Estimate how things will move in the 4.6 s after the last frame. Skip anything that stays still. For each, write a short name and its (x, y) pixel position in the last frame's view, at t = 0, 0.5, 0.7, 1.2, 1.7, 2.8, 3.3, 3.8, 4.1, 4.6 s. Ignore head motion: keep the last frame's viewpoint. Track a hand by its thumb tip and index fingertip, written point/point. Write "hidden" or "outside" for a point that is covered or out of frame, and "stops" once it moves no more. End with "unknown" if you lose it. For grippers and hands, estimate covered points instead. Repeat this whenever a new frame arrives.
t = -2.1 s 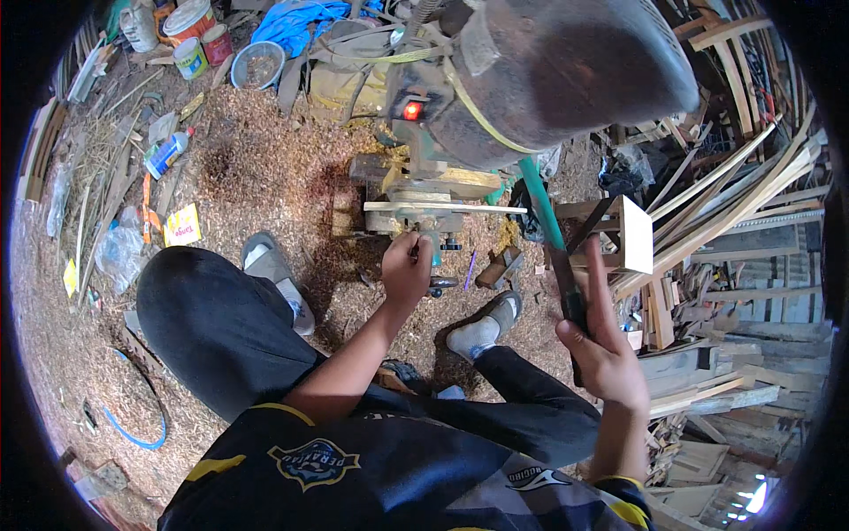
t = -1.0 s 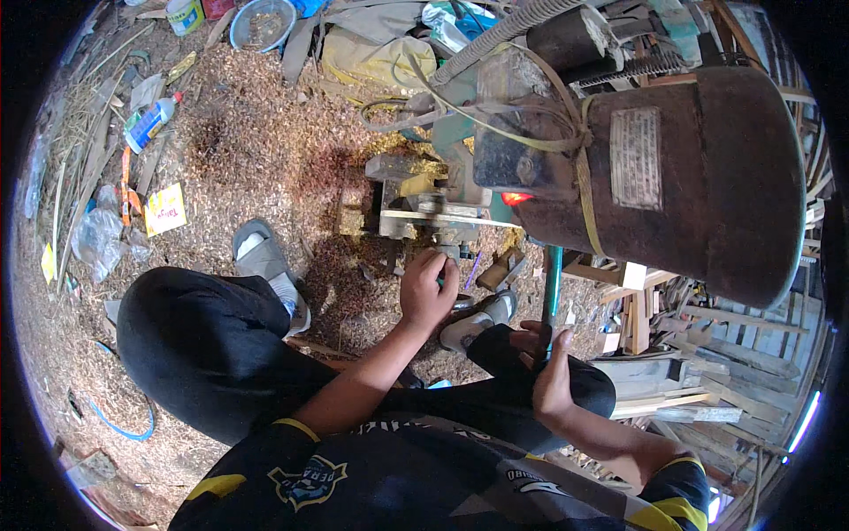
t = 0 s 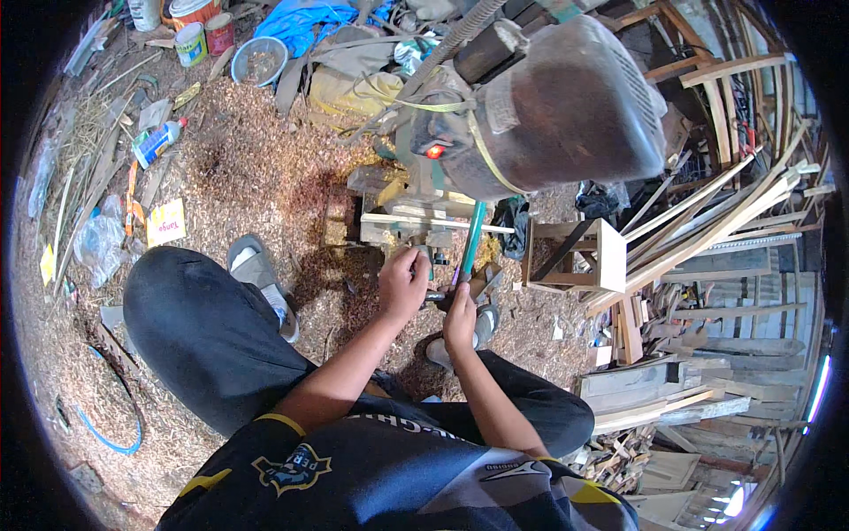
green machine lever with black grip: (470, 255) (625, 269) (671, 229) (749, 141) (749, 141) (749, 141) (749, 141) (749, 141) (722, 177) (558, 275)
right hand: (464, 285)/(446, 292) (683, 376)/(678, 300) (697, 368)/(728, 289) (527, 262)/(531, 237) (396, 310)/(414, 293) (390, 298)/(393, 285) (515, 245)/(511, 246) unknown

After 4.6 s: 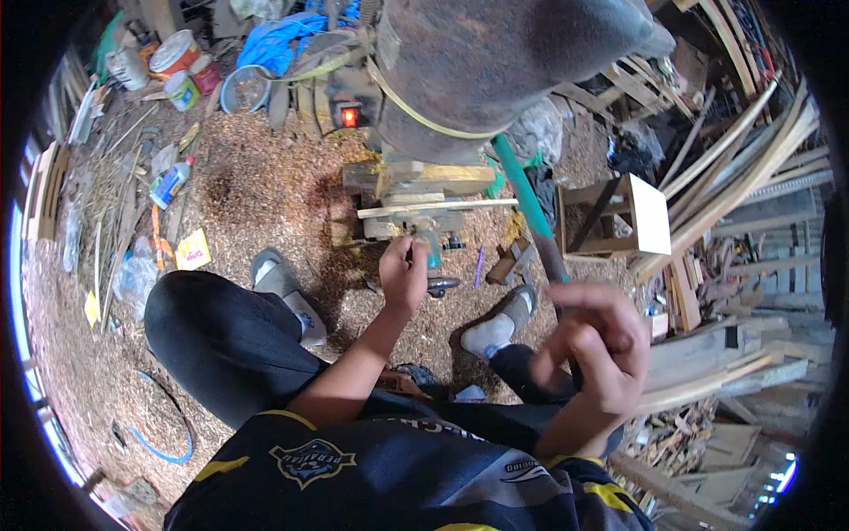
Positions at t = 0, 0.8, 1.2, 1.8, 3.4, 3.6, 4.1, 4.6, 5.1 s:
green machine lever with black grip: (547, 246) (555, 265) (561, 261) (546, 282) (478, 229) (492, 237) (649, 240) (673, 44) hidden
left hand: (416, 242)/(418, 254) (430, 248)/(429, 258) (433, 244)/(432, 254) (434, 253)/(431, 256) (426, 239)/(431, 249) (423, 236)/(424, 246) (420, 234)/(423, 245) (423, 233)/(425, 241) (416, 236)/(420, 247)
right hand: (591, 328)/(564, 294) (530, 301)/(555, 332) (538, 295)/(567, 326) (563, 268)/(518, 307) (484, 260)/(464, 273) (490, 282)/(488, 273) (717, 323)/(714, 219) outside (455, 264)/(461, 258)

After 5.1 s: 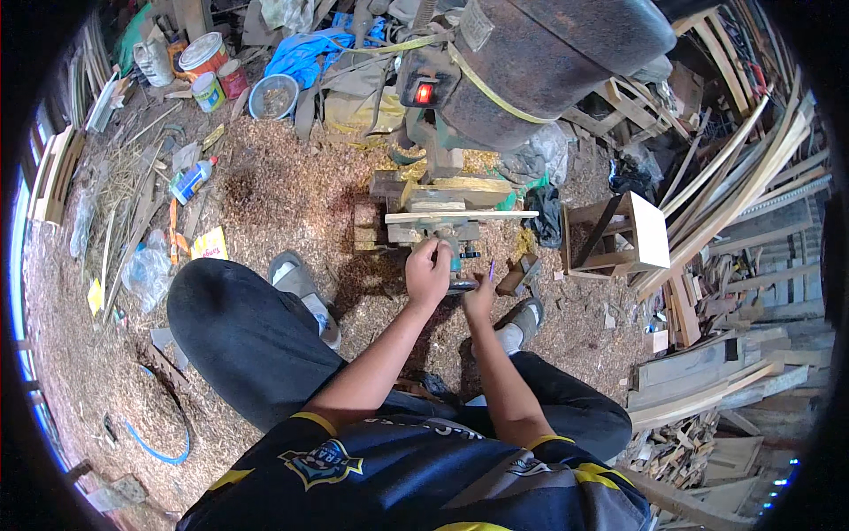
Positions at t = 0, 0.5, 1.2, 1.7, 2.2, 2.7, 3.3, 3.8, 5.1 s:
green machine lever with black grip: (683, 7) (683, 7) (683, 7) (683, 7) (683, 86) (625, 209) (623, 207) (587, 242) (552, 269)
left hand: (443, 243)/(445, 253) (450, 245)/(452, 256) (449, 252)/(447, 256) (452, 248)/(452, 257) (450, 246)/(451, 256) (452, 247)/(452, 257) (451, 257)/(448, 263) (461, 264)/(455, 264) (453, 257)/(449, 261)
right hand: (472, 277)/(479, 272) (440, 287)/(463, 276) (440, 282)/(470, 279) (631, 156)/(617, 155) unknown

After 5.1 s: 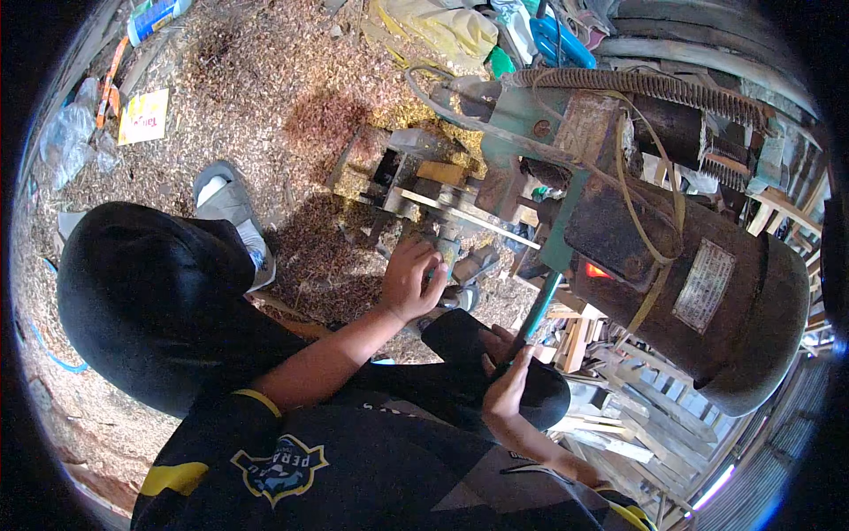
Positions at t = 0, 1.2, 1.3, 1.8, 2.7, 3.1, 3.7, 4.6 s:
green machine lever with black grip: (531, 325) (496, 270) (501, 266) (584, 373) (785, 296) hidden hidden hidden
black metal handwheel: (451, 293) (451, 293) (451, 293) (451, 293) (451, 293) (451, 293) (416, 256) (443, 299)
left hand: (445, 266)/(438, 264) (442, 263)/(440, 252) (444, 258)/(440, 256) (436, 243)/(428, 249) (434, 232)/(423, 250) (438, 239)/(424, 255) (428, 235)/(418, 255) (423, 234)/(415, 253)
right hand: (533, 345)/(497, 327) (480, 295)/(460, 285) (483, 292)/(460, 283) (562, 427)/(597, 369) (787, 278)/(792, 253) (498, 264)/(495, 260) (384, 240)/(384, 231) (446, 259)/(448, 260)

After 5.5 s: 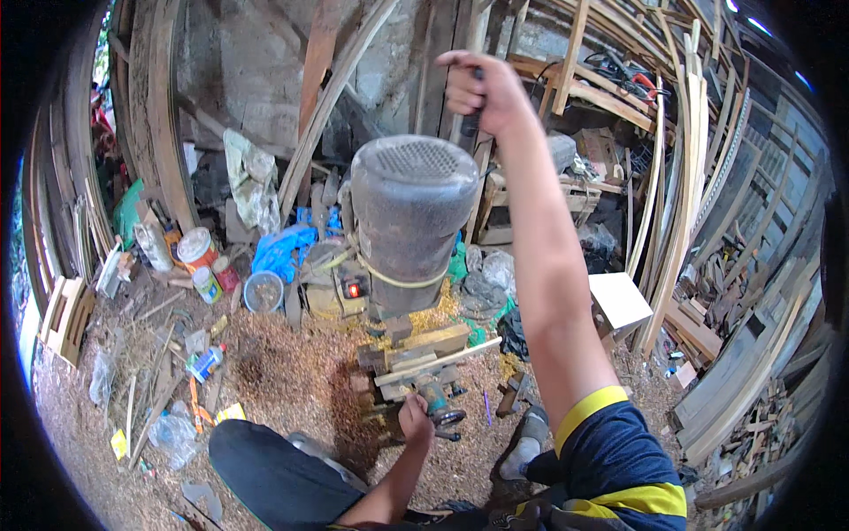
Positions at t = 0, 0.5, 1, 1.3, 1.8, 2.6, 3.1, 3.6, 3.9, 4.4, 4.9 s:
green machine lever with black grip: (471, 122) (468, 339) (484, 348) (478, 349) (472, 376) (468, 346) (479, 107) (473, 106) (469, 105) stops
left hand: (408, 394)/(422, 409) (408, 389)/(420, 405) (420, 392)/(430, 407) (424, 395)/(431, 408) (435, 400)/(441, 402) (423, 391)/(432, 403) stops
right hand: (466, 58)/(451, 68) (643, 361)/(537, 398) (500, 383)/(500, 353) (500, 375)/(504, 378) (484, 398)/(484, 392) (552, 369)/(514, 332) (531, 141)/(490, 127) (483, 388)/(480, 391) (446, 438)/(455, 422) (450, 437)/(454, 427) (446, 430)/(449, 430)

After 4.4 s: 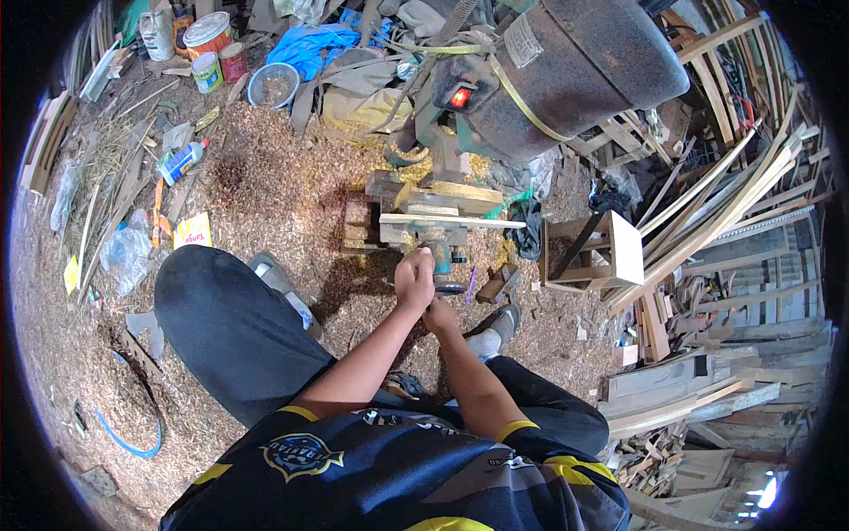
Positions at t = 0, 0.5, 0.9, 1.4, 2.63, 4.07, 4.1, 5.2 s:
green machine lever with black grip: (655, 5) (655, 5) (655, 5) (655, 5) (665, 109) (564, 252) (568, 249) (539, 268)
right hand: (420, 306)/(426, 296) (419, 298)/(420, 298) (418, 297)/(422, 304) (473, 287)/(475, 279) (755, 98)/(734, 88) (554, 267)/(556, 270) (556, 268)/(559, 270) (532, 280)/(526, 295)

